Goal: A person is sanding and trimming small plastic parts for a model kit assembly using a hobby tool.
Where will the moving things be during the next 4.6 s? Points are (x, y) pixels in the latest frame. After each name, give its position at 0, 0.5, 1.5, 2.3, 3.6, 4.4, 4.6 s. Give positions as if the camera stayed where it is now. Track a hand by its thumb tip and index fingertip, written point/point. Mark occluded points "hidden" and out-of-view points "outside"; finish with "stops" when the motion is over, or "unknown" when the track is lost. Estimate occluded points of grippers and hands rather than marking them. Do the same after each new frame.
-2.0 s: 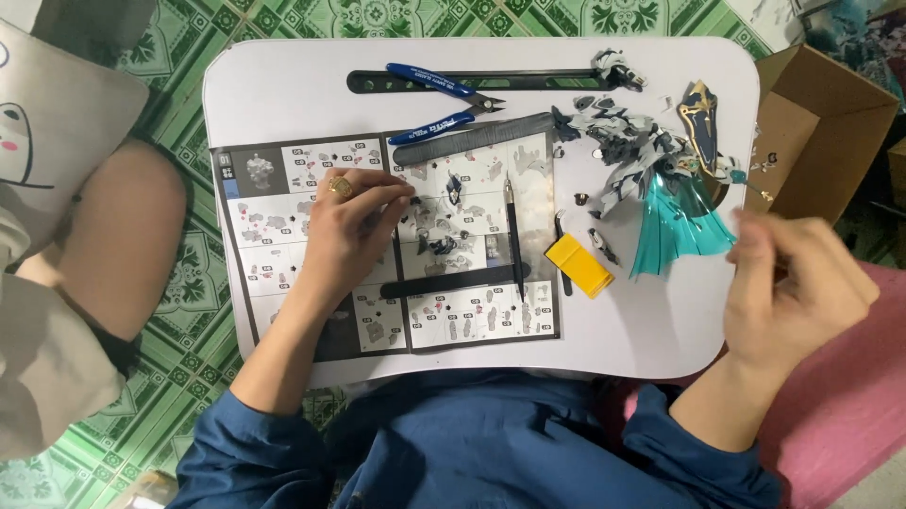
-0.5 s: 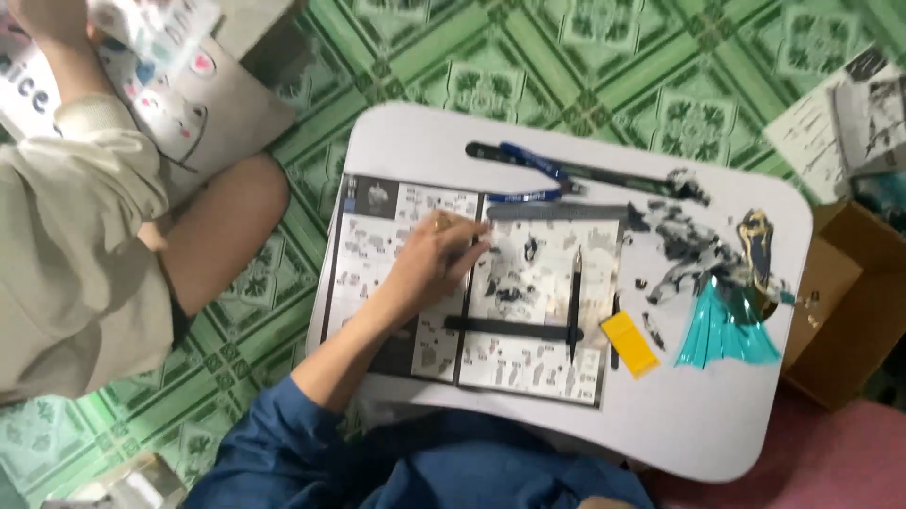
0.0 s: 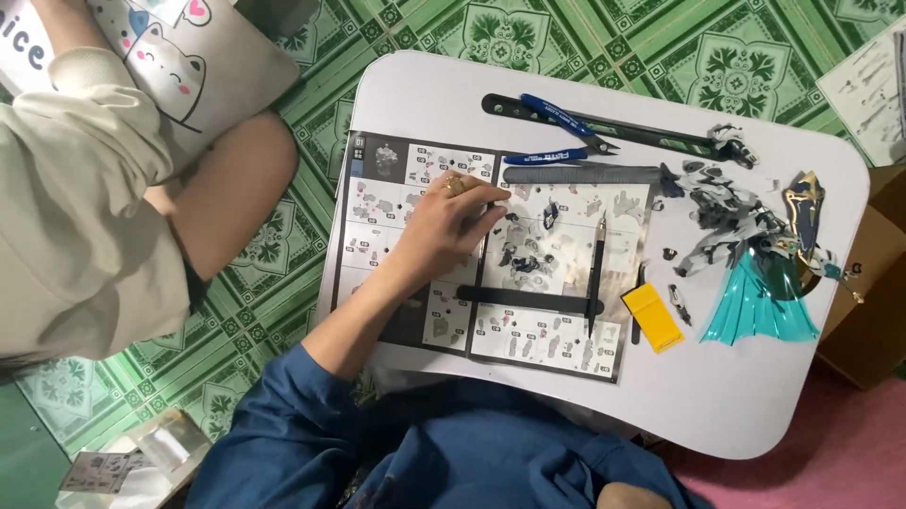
small dark and white plastic model parts: (525, 263) (525, 263) (525, 263) (525, 263) (528, 253) (529, 228) (521, 230)
left hand: (503, 211)/(505, 200) (503, 211)/(509, 206) (516, 225)/(519, 215) (522, 283)/(541, 201) (531, 276)/(543, 237) (521, 235)/(533, 222) (504, 212)/(511, 203)

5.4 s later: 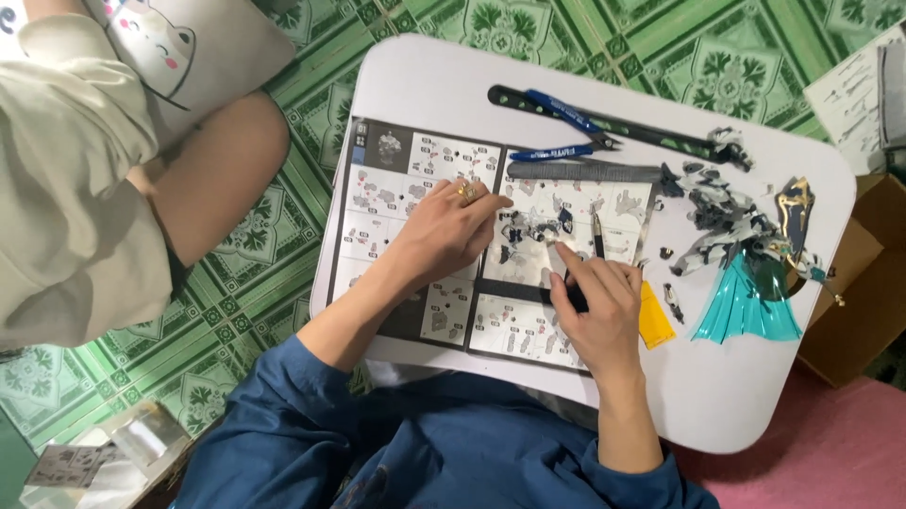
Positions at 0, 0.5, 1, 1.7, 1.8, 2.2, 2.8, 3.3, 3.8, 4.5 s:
left hand: (488, 214)/(506, 204) (510, 252)/(515, 209) (514, 236)/(524, 207) (526, 239)/(529, 194) (537, 254)/(551, 188) (555, 252)/(570, 191) (564, 222)/(553, 201) (568, 228)/(561, 206) (549, 182)/(548, 181) (579, 240)/(602, 213)
right hand: (551, 271)/(553, 255) (573, 262)/(572, 247) (574, 242)/(576, 213) (576, 235)/(579, 215) (576, 232)/(579, 211) (576, 229)/(584, 212) (584, 233)/(588, 213) (590, 235)/(590, 220) (591, 228)/(589, 225) (601, 229)/(591, 226)

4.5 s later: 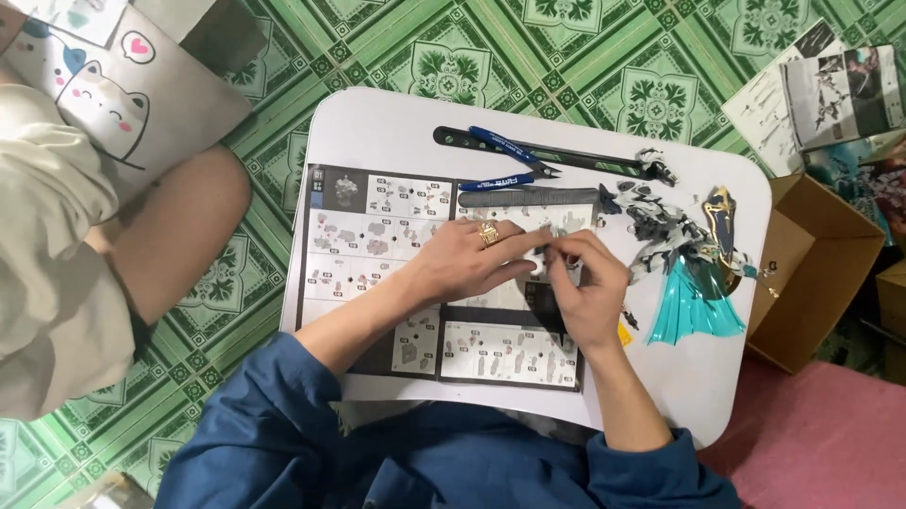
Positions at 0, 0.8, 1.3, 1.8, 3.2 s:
left hand: (530, 261)/(547, 235) (497, 223)/(510, 213) (495, 223)/(504, 219) (493, 225)/(505, 214) (495, 237)/(497, 229)
right hand: (549, 249)/(540, 247) (556, 245)/(546, 241) (556, 242)/(544, 238) (556, 246)/(546, 241) (565, 241)/(555, 232)

